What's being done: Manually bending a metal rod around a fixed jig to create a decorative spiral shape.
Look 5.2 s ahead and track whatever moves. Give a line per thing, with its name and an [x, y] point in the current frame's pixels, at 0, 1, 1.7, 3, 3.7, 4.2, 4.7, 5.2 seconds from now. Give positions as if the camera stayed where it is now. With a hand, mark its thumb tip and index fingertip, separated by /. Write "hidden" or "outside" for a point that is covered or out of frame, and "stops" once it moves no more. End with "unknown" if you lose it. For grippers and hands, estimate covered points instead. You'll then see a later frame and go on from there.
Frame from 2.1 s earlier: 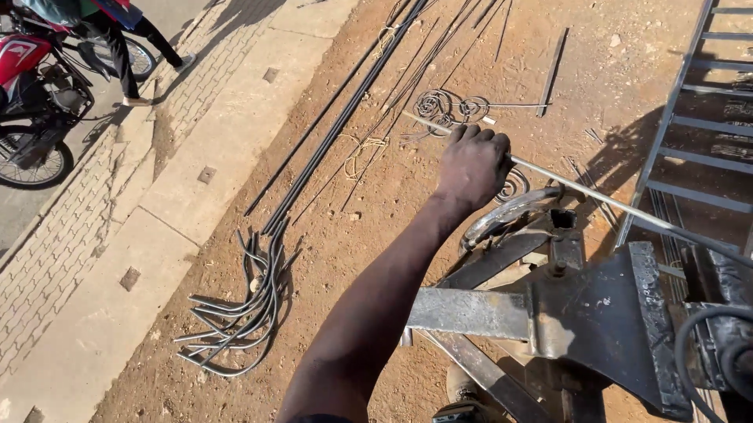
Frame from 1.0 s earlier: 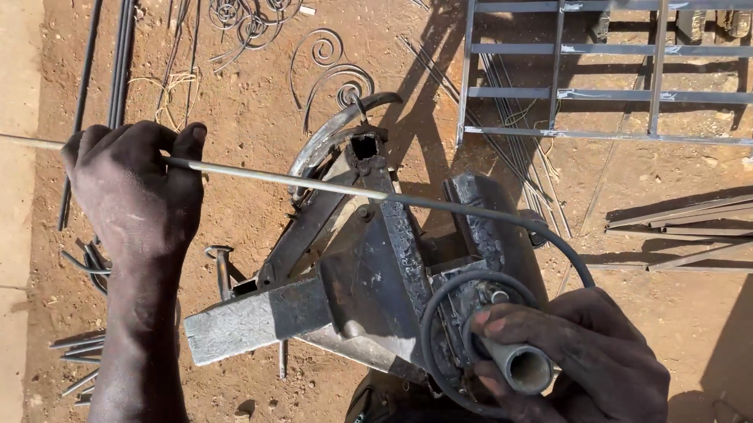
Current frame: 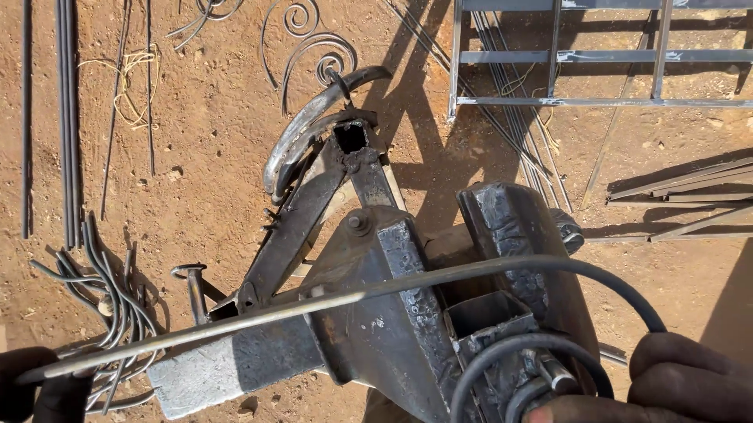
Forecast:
metal rod with spiral end: [506, 263] [506, 254] [498, 231] [472, 256] [443, 258] [434, 262] [426, 268] [417, 276]
left hand: [98, 320]/[87, 342] [82, 341]/[66, 350] [37, 197]/[7, 191] [5, 398]/outside outside outside outside outside
right hand: [657, 394]/[623, 422] [729, 365]/[657, 255] [712, 346]/[567, 244] [484, 264]/[487, 252] [457, 258]/[459, 238] [451, 247]/[464, 222] [436, 267]/[437, 234] [427, 268]/[437, 243]

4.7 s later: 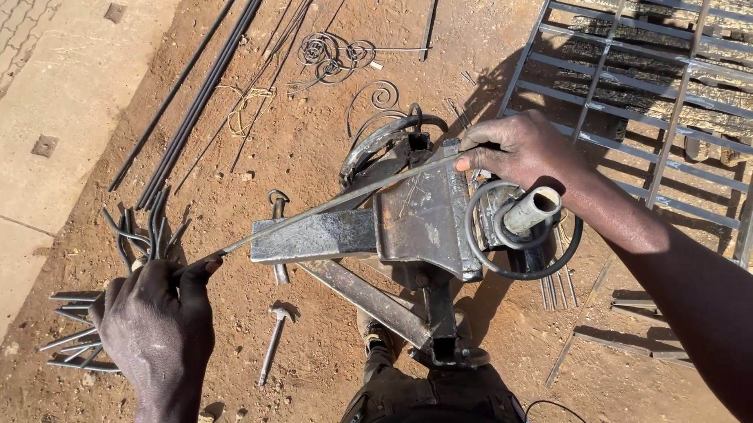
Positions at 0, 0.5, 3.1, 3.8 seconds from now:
left hand: [209, 259]/[183, 278] [226, 293]/[203, 317] [163, 171]/[182, 190] [187, 167]/[196, 201]
right hand: [457, 165]/[460, 156] [452, 162]/[460, 155] [535, 169]/[513, 144] [523, 189]/[514, 161]

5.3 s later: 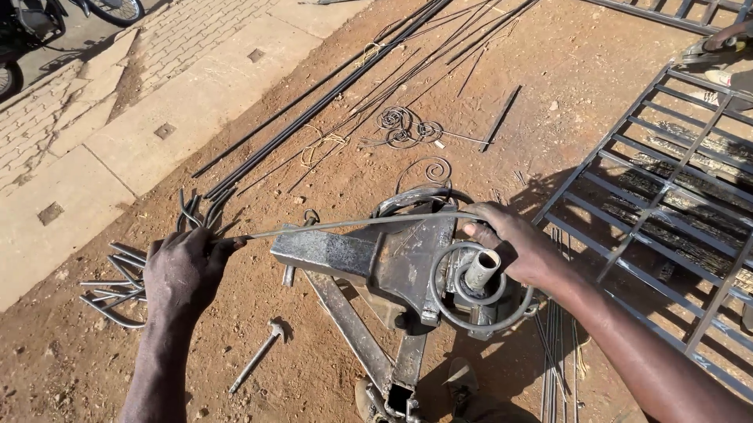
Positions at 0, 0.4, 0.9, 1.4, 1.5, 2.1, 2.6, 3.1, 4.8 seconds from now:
metal rod with spiral end: [445, 215] [414, 220] [412, 225] [409, 226] [407, 225] [406, 225] [452, 215] [469, 216] [439, 223]
left hand: [240, 238]/[215, 253] [231, 260]/[209, 278] [235, 301]/[217, 319] [238, 305]/[218, 326] [238, 308]/[217, 330] [244, 329]/[222, 360] [248, 282]/[227, 299] [255, 267]/[234, 282] [208, 371]/[193, 405]
right hand: [465, 225]/[460, 214] [424, 221]/[431, 222] [422, 223]/[435, 226] [421, 230]/[433, 224] [418, 229]/[434, 225] [421, 226]/[426, 219] [529, 238]/[530, 231] [537, 250]/[511, 249] [530, 261]/[526, 287]

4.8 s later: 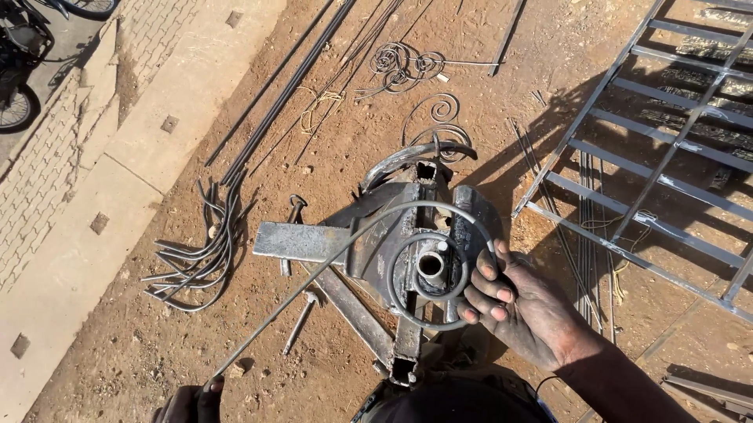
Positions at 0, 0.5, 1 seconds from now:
right hand: [499, 245]/[492, 278] [499, 244]/[490, 280] [517, 274]/[513, 266]

